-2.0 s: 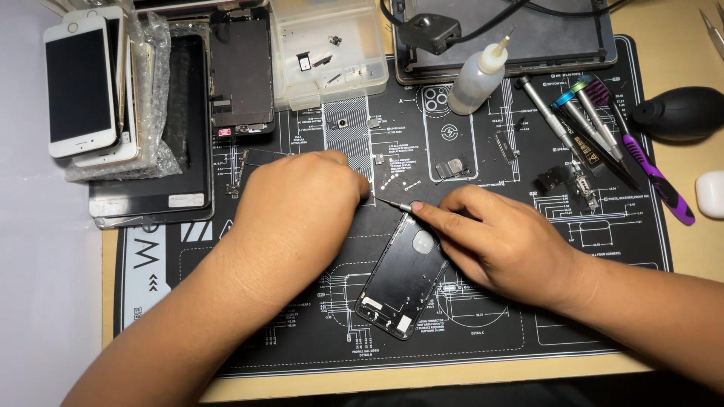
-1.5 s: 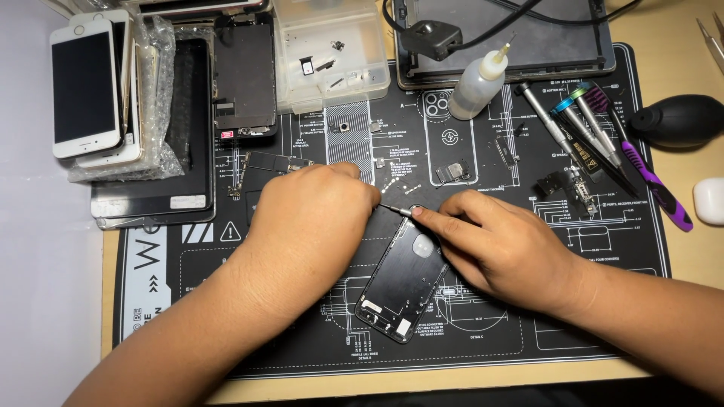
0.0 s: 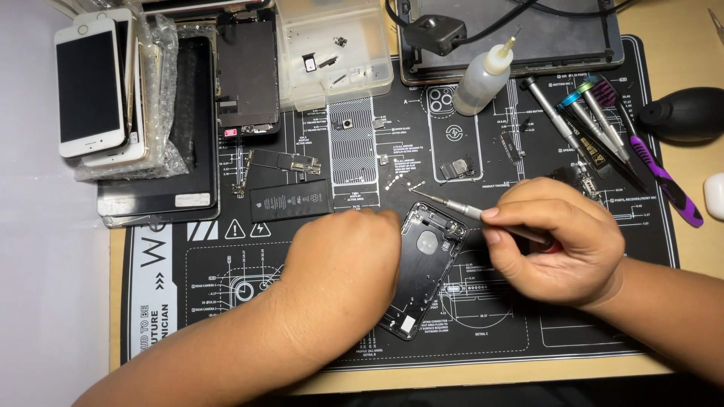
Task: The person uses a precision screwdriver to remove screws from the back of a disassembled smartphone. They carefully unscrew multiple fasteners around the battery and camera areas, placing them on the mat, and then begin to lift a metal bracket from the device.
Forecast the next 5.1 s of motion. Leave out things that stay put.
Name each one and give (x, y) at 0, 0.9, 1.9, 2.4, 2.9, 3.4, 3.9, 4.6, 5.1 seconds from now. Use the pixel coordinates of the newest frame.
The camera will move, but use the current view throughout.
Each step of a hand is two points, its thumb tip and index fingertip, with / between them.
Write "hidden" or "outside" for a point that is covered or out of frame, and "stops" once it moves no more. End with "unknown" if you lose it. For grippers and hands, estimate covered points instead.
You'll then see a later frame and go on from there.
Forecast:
red-capped precision screwdriver: (477, 214) (527, 206) (472, 214) (474, 209) (475, 205) (499, 201) (494, 196) stops
left hand: (361, 262)/(375, 253) (367, 250)/(390, 242) (386, 243)/(388, 239) (379, 250)/(394, 249) (371, 253)/(390, 254) (371, 254)/(390, 253) (373, 257)/(390, 253) (406, 247)/(396, 249) (407, 253)/(397, 247)
right hand: (487, 226)/(491, 211) (519, 206)/(504, 204) (477, 214)/(455, 214) (479, 207)/(457, 210) (480, 203)/(458, 208) (503, 197)/(484, 198) (501, 189)/(480, 193) stops

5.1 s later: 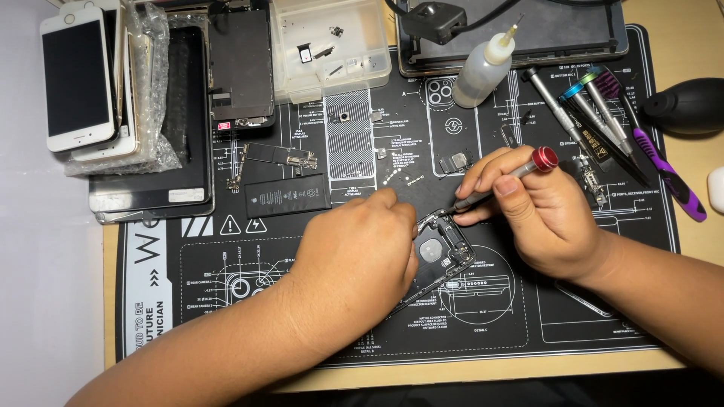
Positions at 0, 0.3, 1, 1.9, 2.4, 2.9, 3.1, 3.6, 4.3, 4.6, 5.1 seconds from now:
red-capped precision screwdriver: (498, 187) (497, 188) (494, 191) (488, 195) (489, 195) (491, 208) (490, 209) (498, 203) (580, 242) (547, 160) (554, 145)
black smartphone back housing: (417, 271) (417, 271) (417, 272) (421, 274) (427, 274) (436, 276) (441, 274) (446, 270) (453, 260) (456, 255) (451, 255)
left hand: (405, 248)/(395, 242) (405, 249)/(394, 240) (375, 250)/(393, 244) (413, 246)/(399, 241) (432, 244)/(420, 225) (436, 247)/(428, 230) (440, 253)/(435, 237) (444, 259)/(434, 248) (447, 260)/(443, 249) (450, 264)/(444, 244) (456, 284)/(447, 242)
right hand: (501, 180)/(481, 187) (502, 180)/(483, 187) (500, 185)/(480, 191) (493, 189)/(476, 197) (497, 189)/(479, 199) (499, 197)/(483, 211) (497, 199)/(480, 216) (504, 194)/(487, 209) (562, 236)/(540, 231) (550, 171)/(554, 166) (550, 162)/(566, 140)

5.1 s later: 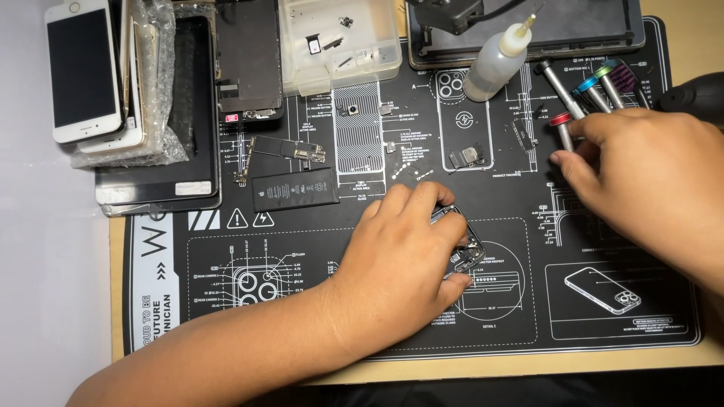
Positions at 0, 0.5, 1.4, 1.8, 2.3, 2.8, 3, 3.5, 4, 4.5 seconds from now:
red-capped precision screwdriver: (567, 142) (566, 138) (566, 159) stops
black smartphone back housing: (459, 253) (461, 251) (455, 222) (458, 223) (472, 220) (459, 222) (455, 219) (482, 236) (482, 246) (482, 251)
left hand: (464, 283)/(455, 240) (456, 276)/(451, 243) (482, 250)/(480, 214) (486, 233)/(483, 221) (485, 238)/(483, 241) (481, 234)/(482, 215) (474, 232)/(482, 185) (464, 235)/(469, 177) (456, 208)/(464, 187) (457, 204)/(462, 192)
right hand: (560, 160)/(577, 137) (563, 154)/(586, 149) (516, 205)/(486, 230) (532, 222)/(485, 233) (543, 243)/(494, 226) (501, 262)/(484, 228) (503, 239)/(484, 187) (513, 192)/(488, 150) (498, 194)/(469, 162) (490, 199)/(461, 172)

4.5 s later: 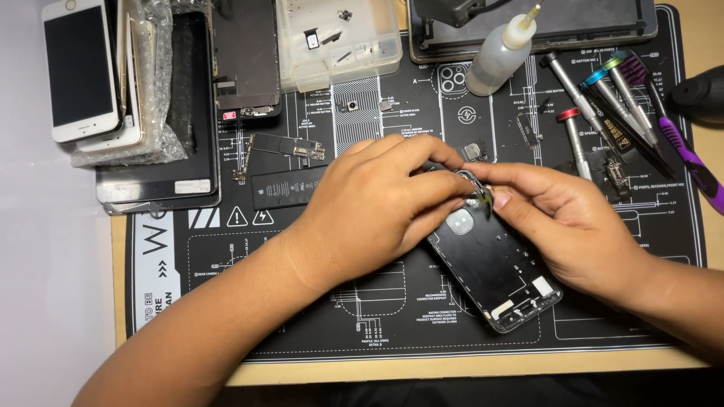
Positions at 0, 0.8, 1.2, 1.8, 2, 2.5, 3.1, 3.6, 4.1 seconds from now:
black smartphone back housing: (486, 249) (492, 255) (487, 260) (487, 256) (484, 254) (483, 254) (474, 249) stops
left hand: (460, 201)/(466, 189) (457, 211)/(449, 194) (455, 212)/(451, 192) (465, 196)/(474, 199) (467, 193)/(431, 216) (448, 180)/(434, 210) (457, 183)/(449, 193) (450, 177)/(442, 197) (461, 196)/(444, 186)
right hand: (495, 195)/(465, 167) (494, 201)/(463, 178) (487, 209)/(457, 187) (485, 206)/(455, 184) (488, 204)/(458, 179) (487, 217)/(458, 176) (487, 227)/(466, 171) stops

